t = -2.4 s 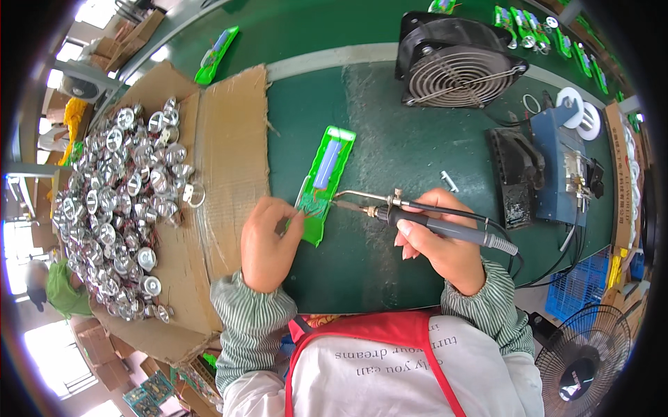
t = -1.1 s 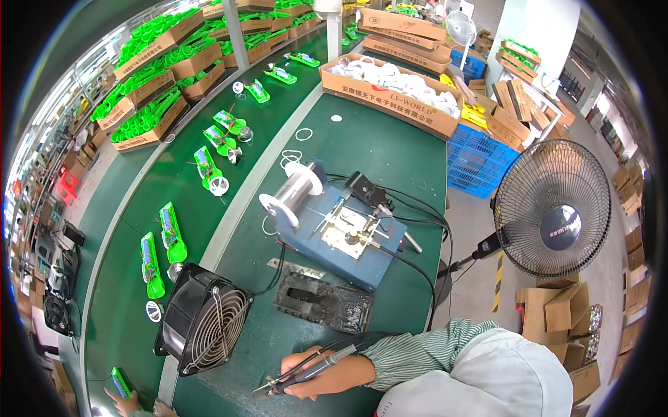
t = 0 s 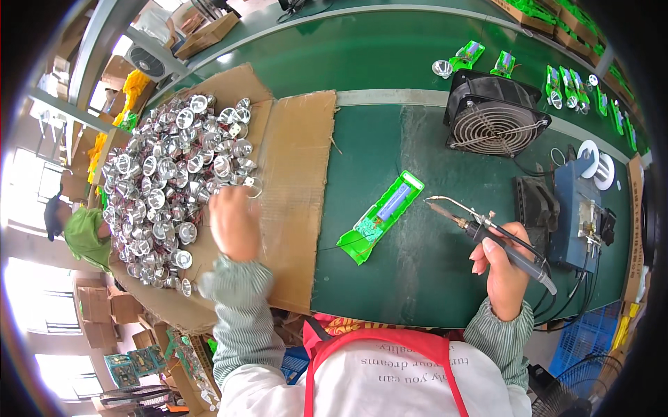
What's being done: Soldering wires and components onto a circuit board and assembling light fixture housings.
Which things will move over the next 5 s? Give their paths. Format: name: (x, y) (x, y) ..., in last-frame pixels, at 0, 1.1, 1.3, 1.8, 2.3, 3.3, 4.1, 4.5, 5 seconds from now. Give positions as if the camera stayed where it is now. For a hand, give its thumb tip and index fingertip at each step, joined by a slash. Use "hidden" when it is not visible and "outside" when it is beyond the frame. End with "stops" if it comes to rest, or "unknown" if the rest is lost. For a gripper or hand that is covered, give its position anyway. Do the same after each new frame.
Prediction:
soldering iron with solder feed tube: (493, 242) (449, 263) (445, 261) (441, 258) (455, 263) (447, 260) (447, 263) (445, 259) (438, 255)
left hand: (257, 205)/(250, 194) (346, 241)/(343, 240) (348, 245)/(345, 243) (348, 246)/(345, 244) (344, 247)/(340, 241) (341, 236)/(337, 229) (321, 250)/(317, 245) (344, 236)/(339, 233) (348, 238)/(342, 235)
right hand: (488, 240)/(492, 232) (428, 261)/(432, 257) (424, 260)/(428, 254) (421, 258)/(426, 252) (435, 262)/(439, 255) (427, 259)/(431, 253) (429, 262)/(432, 254) (426, 258)/(430, 253) (418, 255)/(422, 250)

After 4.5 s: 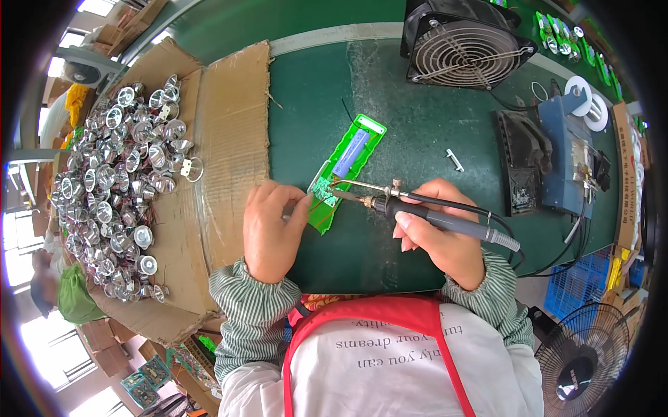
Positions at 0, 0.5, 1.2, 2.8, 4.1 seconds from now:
soldering iron with solder feed tube: (428, 217) (418, 212) (442, 218) (483, 175) (478, 164)
green lamp housing with battery and circuit board: (343, 170) (344, 169) (345, 170) outside outside
silver reflector cup with wires: (288, 213) (290, 216) (291, 217) (406, 9) (406, 9)
left hand: (303, 202)/(297, 200) (308, 204)/(301, 201) (311, 208)/(302, 203) (215, 150)/(203, 141) (213, 141)/(205, 132)
right hand: (403, 218)/(408, 210) (394, 215)/(397, 207) (419, 219)/(424, 212) (472, 170)/(474, 169) (474, 157)/(475, 157)

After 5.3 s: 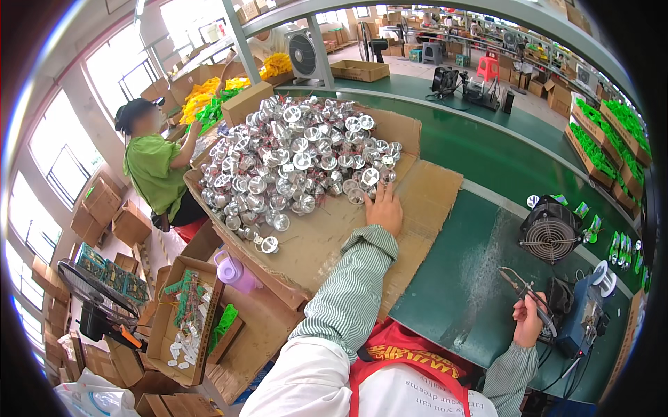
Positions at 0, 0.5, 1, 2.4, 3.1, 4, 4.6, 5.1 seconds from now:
soldering iron with solder feed tube: hidden hidden (531, 305) (523, 303) (524, 283) (524, 294) (525, 291) (522, 288)

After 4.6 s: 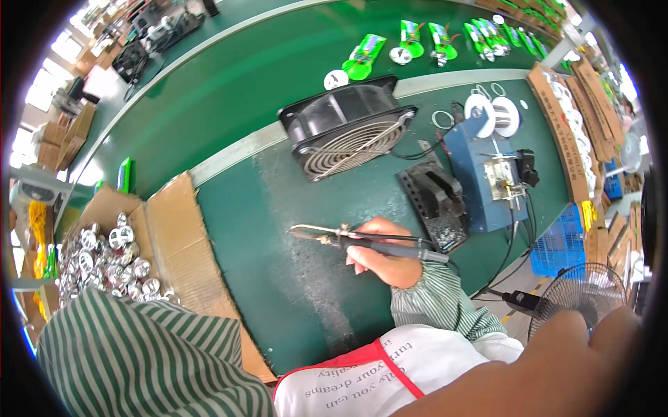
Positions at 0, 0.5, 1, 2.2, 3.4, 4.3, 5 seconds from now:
soldering iron with solder feed tube: (376, 246) (368, 247) (375, 247) (396, 235) (388, 236) (355, 298) (341, 298)
green lamp housing with battery and circuit board: (125, 175) (125, 175) (125, 175) (148, 144) (271, 277) stops
left hand: (497, 345)/(506, 329) (475, 342)/(487, 328) (474, 341)/(490, 329) (151, 155)/(139, 138) (143, 267)/(139, 265) (263, 311)/(258, 307) (264, 311)/(262, 308)
right hand: (356, 251)/(354, 243) (345, 255)/(344, 249) (356, 254)/(356, 249) (384, 237)/(388, 226) (377, 237)/(379, 226) (336, 305)/(337, 294) (325, 307)/(326, 296)

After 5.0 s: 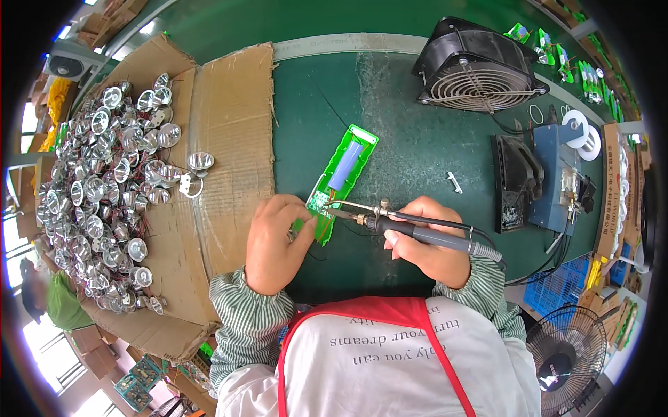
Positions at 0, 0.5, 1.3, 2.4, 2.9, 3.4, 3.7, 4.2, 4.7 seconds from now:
soldering iron with solder feed tube: (415, 231) (434, 230) (442, 235) (415, 229) (444, 222) (473, 213) (490, 216) (505, 220) (499, 221)
green lamp housing with battery and circuit board: (339, 181) (339, 181) (337, 182) (339, 181) (339, 180) (328, 184) (335, 187) (331, 201) (343, 188)
silver reflector cup with wires: (292, 234) (292, 231) (310, 252) hidden hidden (317, 255) (412, 214) stops
left hand: (310, 223)/(308, 218) (310, 223)/(308, 218) (306, 252)/(305, 242) (307, 218)/(304, 215) (309, 222)/(303, 214) (329, 249)/(308, 222) (303, 203)/(324, 180) (316, 217)/(328, 179) (350, 204)/(346, 175)
right hand: (394, 237)/(398, 224) (409, 233)/(414, 222) (415, 235)/(421, 223) (389, 231)/(394, 221) (420, 223)/(425, 212) (451, 212)/(456, 200) (471, 214)/(476, 201) (488, 216)/(494, 202) (485, 218)/(490, 202)

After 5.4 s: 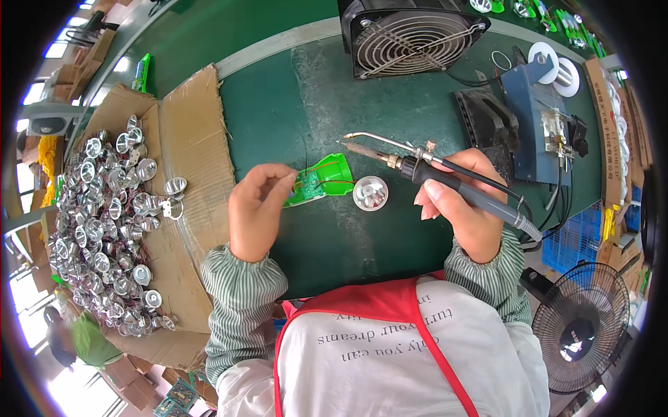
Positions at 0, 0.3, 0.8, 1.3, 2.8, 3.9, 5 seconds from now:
soldering iron with solder feed tube: (453, 187) (441, 192) (413, 200) (409, 200) (425, 194) (449, 183) (442, 154)
green lamp housing with battery and circuit board: (299, 186) (299, 186) (297, 185) (296, 183) (297, 185) (285, 181) outside
green lamp housing with battery and circuit board: (142, 74) (142, 74) (142, 74) (142, 74) (142, 74) (142, 74) (161, 54)
silver reflector cup with wires: (369, 193) (369, 193) (369, 193) (369, 193) (369, 193) (362, 178) outside
left hand: (297, 182)/(294, 175) (296, 188)/(294, 186) (297, 196)/(295, 190) (297, 199)/(297, 190) (297, 199)/(296, 189) (259, 211)/(248, 180) (169, 68)/(152, 55)
right hand: (432, 188)/(435, 169) (423, 195)/(423, 176) (384, 206)/(390, 194) (380, 206)/(385, 194) (397, 197)/(401, 184) (424, 185)/(426, 169) (423, 155)/(429, 146)

